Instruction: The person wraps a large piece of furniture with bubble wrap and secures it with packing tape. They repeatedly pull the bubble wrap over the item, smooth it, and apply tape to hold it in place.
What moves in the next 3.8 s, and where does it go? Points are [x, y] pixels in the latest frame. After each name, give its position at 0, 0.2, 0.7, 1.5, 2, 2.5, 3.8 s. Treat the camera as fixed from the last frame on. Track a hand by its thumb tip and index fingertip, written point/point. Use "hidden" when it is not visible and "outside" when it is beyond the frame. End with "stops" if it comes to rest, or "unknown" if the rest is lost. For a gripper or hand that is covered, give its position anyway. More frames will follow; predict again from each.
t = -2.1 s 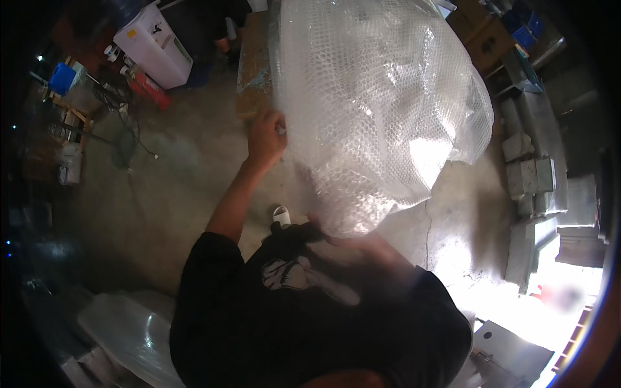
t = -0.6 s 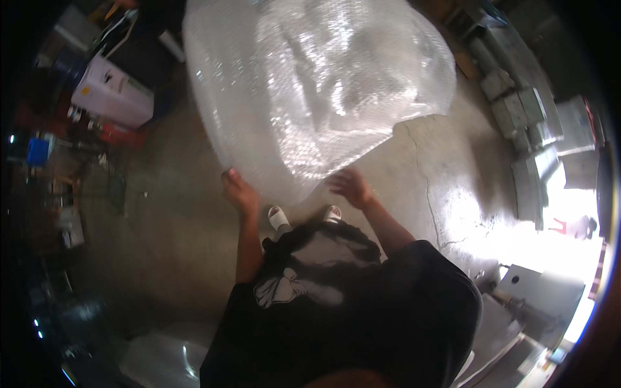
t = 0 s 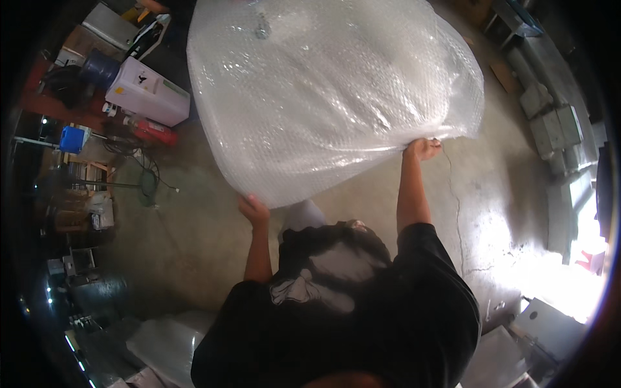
large bubble wrap sheet: [325, 87] [321, 85] [322, 88] [317, 88] [312, 91] [331, 68] [318, 84]
blue and orange tape dispenser: hidden outside outside outside outside outside [264, 204]
left hand: [250, 193]/[246, 187] [256, 196]/[254, 185] [264, 198]/[262, 192] [258, 197]/[251, 187] [257, 191]/[246, 180] [276, 183]/[264, 175] [283, 179]/[281, 164]
right hand: [439, 141]/[434, 141] [441, 139]/[437, 138] [440, 139]/[435, 139] [438, 140]/[436, 139] [434, 140]/[437, 138] [441, 136]/[446, 139] [256, 217]/[275, 203]

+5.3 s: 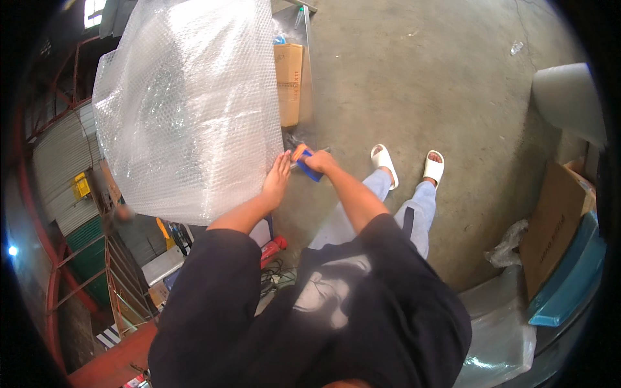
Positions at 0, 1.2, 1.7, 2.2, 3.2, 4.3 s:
large bubble wrap sheet: [194, 112] [190, 97] [192, 89] [196, 81] [195, 66] [198, 64]
blue and orange tape dispenser: [308, 163] [268, 126] [312, 122] [306, 124] [290, 65] [458, 96]
left hand: [285, 184]/[288, 164] [249, 67]/[256, 47] unknown
right hand: [303, 164]/[316, 163] [255, 133]/[284, 128] [302, 125]/[323, 123] [296, 117]/[316, 126] [275, 66]/[303, 69] [453, 82]/[460, 104]

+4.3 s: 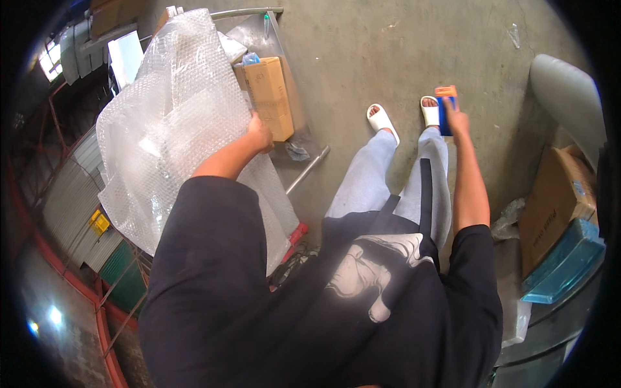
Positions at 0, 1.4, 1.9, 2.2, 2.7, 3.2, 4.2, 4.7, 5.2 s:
large bubble wrap sheet: [184, 131] [184, 166] [216, 223] [216, 223] [216, 223] [216, 203] [206, 168] [190, 172] [179, 165]
blue and orange tape dispenser: [446, 110] [385, 104] [322, 192] [324, 222] [305, 220] [284, 200] [244, 98] [215, 28] [342, 12]
left hand: [273, 149]/[266, 139] [222, 202]/[208, 175] [291, 198]/[299, 180] [307, 225]/[315, 213] [308, 239]/[308, 232] [272, 211]/[271, 200] [288, 213]/[291, 204] [315, 148]/[326, 145] [235, 43]/[247, 45]
right hand: [441, 98]/[449, 113] [376, 97]/[390, 113] [325, 211]/[339, 181] [324, 240]/[326, 209] [317, 232]/[306, 212] [295, 211]/[288, 193] [258, 115]/[255, 89] [219, 54]/[229, 26] [319, 12]/[353, 16]

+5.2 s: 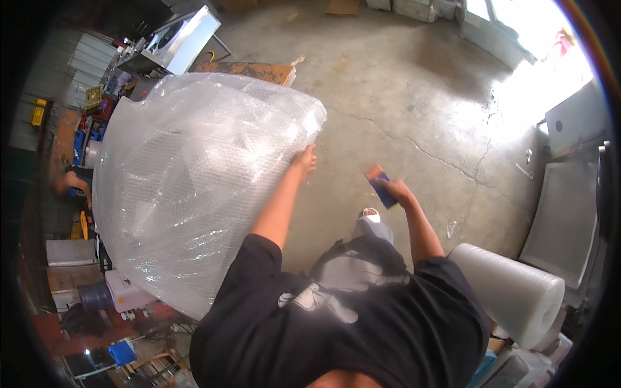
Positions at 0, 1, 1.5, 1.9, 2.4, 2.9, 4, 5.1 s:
large bubble wrap sheet: [199, 179] [215, 171] [212, 190] [204, 205] [208, 176] [218, 142] stops
blue and orange tape dispenser: [382, 185] [299, 190] [272, 290] [270, 302] [330, 273] [346, 287] [157, 252] [131, 205]
left hand: [315, 147]/[313, 152] [282, 163]/[293, 148] [293, 226]/[300, 209] [262, 261]/[268, 243] [256, 300]/[257, 285] [256, 320]/[249, 310] [157, 279]/[164, 281] [137, 195]/[140, 197]
right hand: [375, 178]/[383, 189] [308, 171]/[295, 184] [262, 271]/[264, 288] [261, 299]/[269, 309] [314, 273]/[333, 268] [328, 278]/[343, 276] [151, 253]/[162, 255] [126, 206]/[135, 208]

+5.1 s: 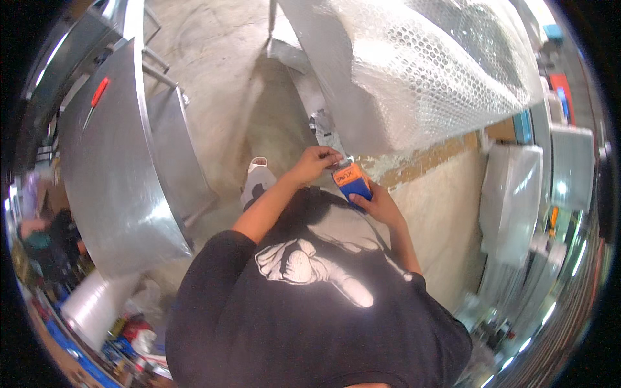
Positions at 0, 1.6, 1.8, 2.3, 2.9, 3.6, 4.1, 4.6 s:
large bubble wrap sheet: [427, 68] [374, 88] [365, 70] [378, 29] [382, 17] stops
blue and orange tape dispenser: [352, 183] [362, 172] [365, 172] [364, 156] [370, 145] [417, 125] [449, 113] [474, 113]
left hand: [338, 158]/[339, 160] [329, 76]/[322, 68] [321, 78]/[306, 68] [326, 82]/[339, 77] [213, 161]/[219, 169] [275, 173]/[269, 177] [319, 200]/[312, 205] [383, 174]/[375, 177]
right hand: [351, 197]/[356, 183] [345, 176]/[363, 184] [349, 173]/[370, 178] [349, 166]/[369, 162] [359, 157]/[375, 146] [407, 135]/[420, 128] [442, 119]/[450, 116] [468, 119]/[474, 117]

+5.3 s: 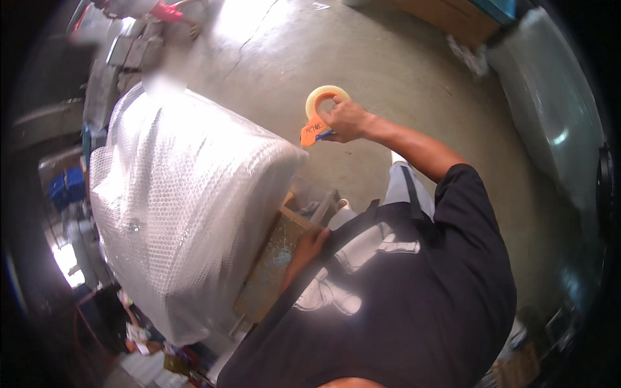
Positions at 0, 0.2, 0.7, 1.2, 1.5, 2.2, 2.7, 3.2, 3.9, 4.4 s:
blue and orange tape dispenser: [323, 116] [293, 117] [243, 108] [239, 97] [260, 55] [269, 48] [224, 46] hidden hidden [270, 341]
left hand: [327, 230]/[325, 233] [355, 195]/[353, 192] [300, 107]/[302, 108] [257, 125]/[265, 128] [237, 117]/[247, 118] [132, 235]/[135, 268] [136, 252]/[144, 277] [235, 351]/[222, 337] outside outside
right hand: [325, 137]/[329, 118] [308, 134]/[303, 117] [263, 113]/[250, 103] [242, 104]/[251, 92] [252, 57]/[272, 53] [264, 52]/[277, 47] [214, 49]/[227, 49] [257, 299]/[260, 287] [294, 354]/[295, 344] [270, 348]/[269, 333]

